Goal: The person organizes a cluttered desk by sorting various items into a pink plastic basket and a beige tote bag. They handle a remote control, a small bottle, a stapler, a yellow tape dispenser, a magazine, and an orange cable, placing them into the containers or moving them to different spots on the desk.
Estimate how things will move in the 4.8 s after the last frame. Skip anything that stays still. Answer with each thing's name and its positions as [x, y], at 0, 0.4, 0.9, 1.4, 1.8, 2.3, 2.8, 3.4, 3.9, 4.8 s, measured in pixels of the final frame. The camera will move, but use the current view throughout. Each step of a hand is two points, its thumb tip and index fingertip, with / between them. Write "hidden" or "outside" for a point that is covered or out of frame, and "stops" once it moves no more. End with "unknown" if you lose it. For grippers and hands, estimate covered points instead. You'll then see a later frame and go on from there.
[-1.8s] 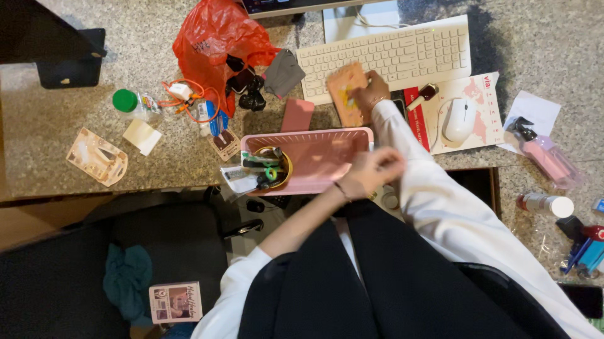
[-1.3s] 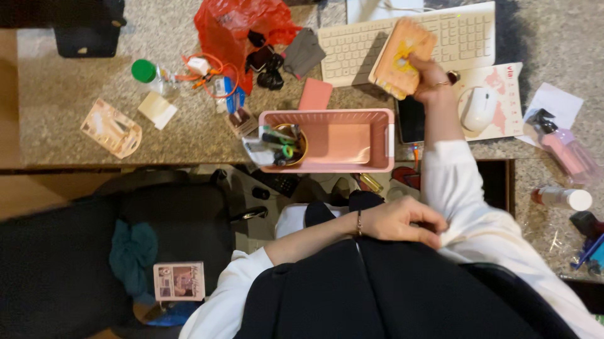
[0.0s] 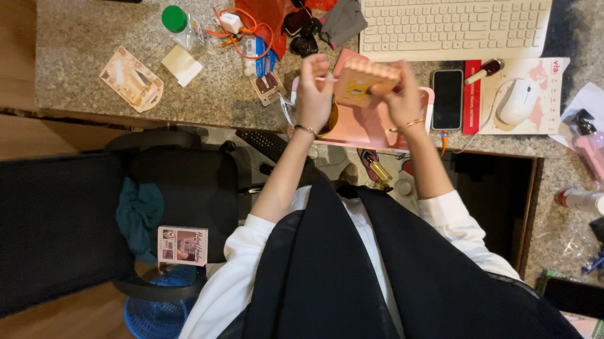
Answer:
orange spiral notebook: [363, 80] [338, 91] [324, 88] [309, 85] stops
small portrait photo card: [268, 87] [268, 87] [268, 87] [268, 87] [268, 87] [255, 93] [246, 115] [273, 129] [357, 107] [354, 111]
left hand: [331, 74]/[325, 59] [328, 91]/[327, 79] [328, 88]/[327, 78] [260, 152]/[264, 154] [249, 132]/[252, 129] [246, 127]/[248, 124] [245, 119]/[247, 120] [268, 126]/[268, 114] [285, 123]/[286, 115] [304, 144]/[284, 125]
right hand: [372, 88]/[384, 71] [342, 98]/[341, 86] [339, 96]/[337, 91] [305, 146]/[303, 140] [244, 112]/[255, 85] [247, 111]/[275, 82] [242, 124]/[255, 116] [284, 138]/[284, 123] [365, 112]/[368, 97] [365, 117]/[366, 105]

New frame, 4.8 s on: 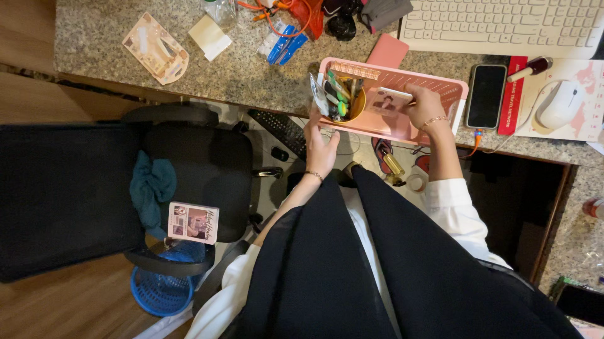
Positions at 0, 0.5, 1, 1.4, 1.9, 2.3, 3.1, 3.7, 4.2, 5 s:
small portrait photo card: [389, 102] [378, 87] [372, 85] [372, 85] [372, 85] [372, 85] [372, 85] hidden hidden hidden
peach blister pack: [156, 49] [156, 49] [156, 49] [156, 49] [153, 49] [196, 78] [253, 134] [436, 138] [460, 86] [446, 84]
pale yellow sticky note pad: [210, 38] [210, 38] [210, 38] [210, 38] [203, 45] [235, 82] [294, 151] [437, 126] [437, 114] hidden
left hand: [336, 133]/[317, 111] [330, 136]/[317, 114] [286, 121]/[278, 115] [219, 88]/[213, 86] [200, 83]/[179, 69] [219, 115]/[213, 103] [232, 130]/[249, 122] [443, 120]/[460, 130] [449, 80]/[476, 57] [426, 73]/[446, 62]
right hand: [401, 109]/[403, 97] [386, 95]/[388, 93] [373, 87]/[379, 86] [212, 79]/[208, 68] [210, 80]/[206, 49] [242, 108]/[238, 94] [301, 142]/[305, 132] [445, 134]/[441, 131] [451, 99]/[453, 92] [469, 98]/[471, 91]

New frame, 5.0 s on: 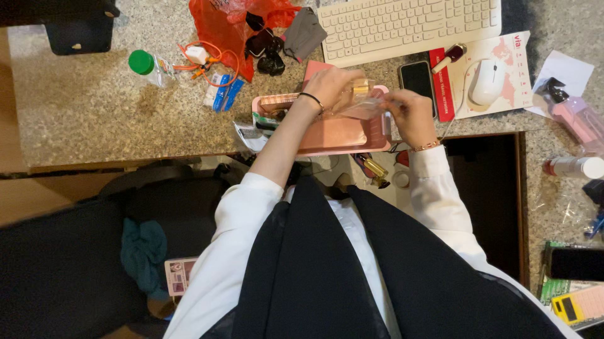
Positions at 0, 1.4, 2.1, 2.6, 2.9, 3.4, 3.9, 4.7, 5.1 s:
peach blister pack: [357, 100] [350, 101] [344, 93] [345, 96] [345, 96] [345, 96] [345, 96] [345, 96] [343, 103]
left hand: [346, 91]/[361, 77] [316, 105]/[316, 102] [329, 119]/[326, 108] [308, 116]/[313, 103] [314, 119]/[315, 112] [307, 120]/[309, 110] stops
right hand: [385, 105]/[385, 99] [366, 116]/[367, 109] [362, 119]/[363, 105] [334, 119]/[331, 115] [325, 120]/[320, 116] [325, 119]/[319, 113] [323, 112]/[316, 102] [314, 113]/[311, 101] [356, 90]/[359, 83]

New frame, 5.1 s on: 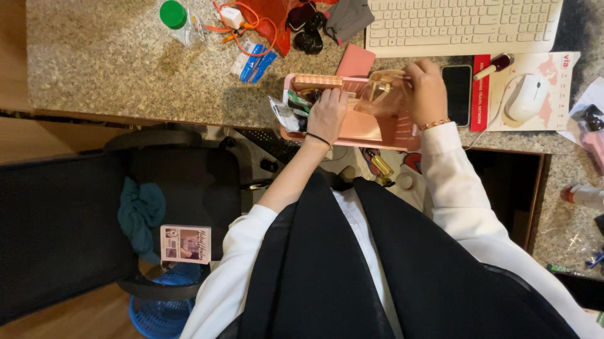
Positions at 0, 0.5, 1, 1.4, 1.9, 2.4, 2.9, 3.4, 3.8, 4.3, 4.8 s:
peach blister pack: [387, 92] [374, 84] [379, 81] stops
gray cloth pouch: [348, 19] [348, 19] [348, 19] [347, 14] [342, 23] [345, 5] [405, 25] [343, 107] [343, 120] [325, 128] [356, 114]
left hand: [339, 105]/[341, 95] [338, 102]/[340, 94] [337, 104]/[339, 93] [355, 111]/[356, 100] [358, 117]/[358, 107] [431, 97]/[425, 94] [421, 203]/[425, 201] [343, 121]/[334, 105] [306, 144]/[314, 150] [212, 68]/[211, 66] [200, 36]/[172, 33]
right hand: [401, 81]/[406, 75] [381, 74]/[386, 70] [378, 74]/[390, 54] [343, 8]/outside [336, 19]/outside [347, 7]/outside [425, 27]/outside [337, 117]/[366, 92] [345, 123]/[361, 117] [312, 100]/[327, 102] [348, 123]/[379, 122]

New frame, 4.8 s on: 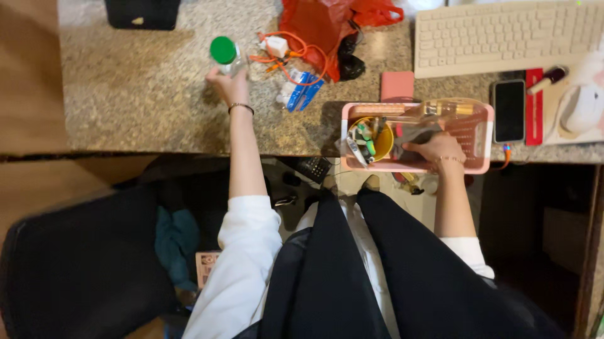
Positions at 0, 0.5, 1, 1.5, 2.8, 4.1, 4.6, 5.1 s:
gray cloth pouch: [415, 139] [441, 132] [463, 132] [469, 127] [462, 142] stops
small white-capped bottle: outside outside outside outside outside [448, 146] [427, 151] [427, 151]
left hand: [243, 68]/[215, 67] [302, 108]/[286, 97] [312, 106]/[297, 94] [302, 88]/[285, 72] outside [428, 162]/[424, 149] [376, 169]/[380, 168] [376, 167]/[381, 162]
right hand: [404, 148]/[434, 144] [437, 145]/[469, 133] [447, 148]/[478, 129] [466, 136]/[475, 126] outside [448, 158]/[446, 141] [423, 122]/[420, 119] [356, 77]/[337, 66]

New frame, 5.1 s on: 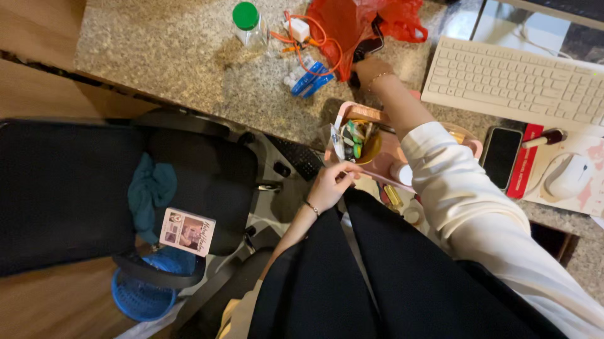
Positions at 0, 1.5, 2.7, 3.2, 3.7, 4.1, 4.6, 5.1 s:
small white-capped bottle: [402, 173] [402, 173] [402, 173] [402, 173] [407, 169] [401, 168] [393, 168] [386, 167]
black bundled cord: [357, 79] [386, 166] [386, 166] [386, 166] [386, 166] hidden hidden hidden
clear jar with green lid: [250, 24] [250, 24] [256, 33] [453, 155] [435, 164] [443, 165] [421, 166] [413, 161]
left hand: [352, 173]/[359, 170] [305, 113]/[307, 110] [277, 63]/[209, 42] [431, 174]/[445, 131] [422, 184]/[402, 165] [394, 170]/[394, 163] [386, 157]/[386, 155] [391, 179]/[386, 161]
right hand: [363, 86]/[350, 70] [390, 158]/[393, 147] [472, 124]/[480, 113] [438, 178]/[466, 134] [424, 180]/[446, 146] [433, 182]/[463, 149] [409, 183]/[433, 153] [406, 176]/[415, 155]

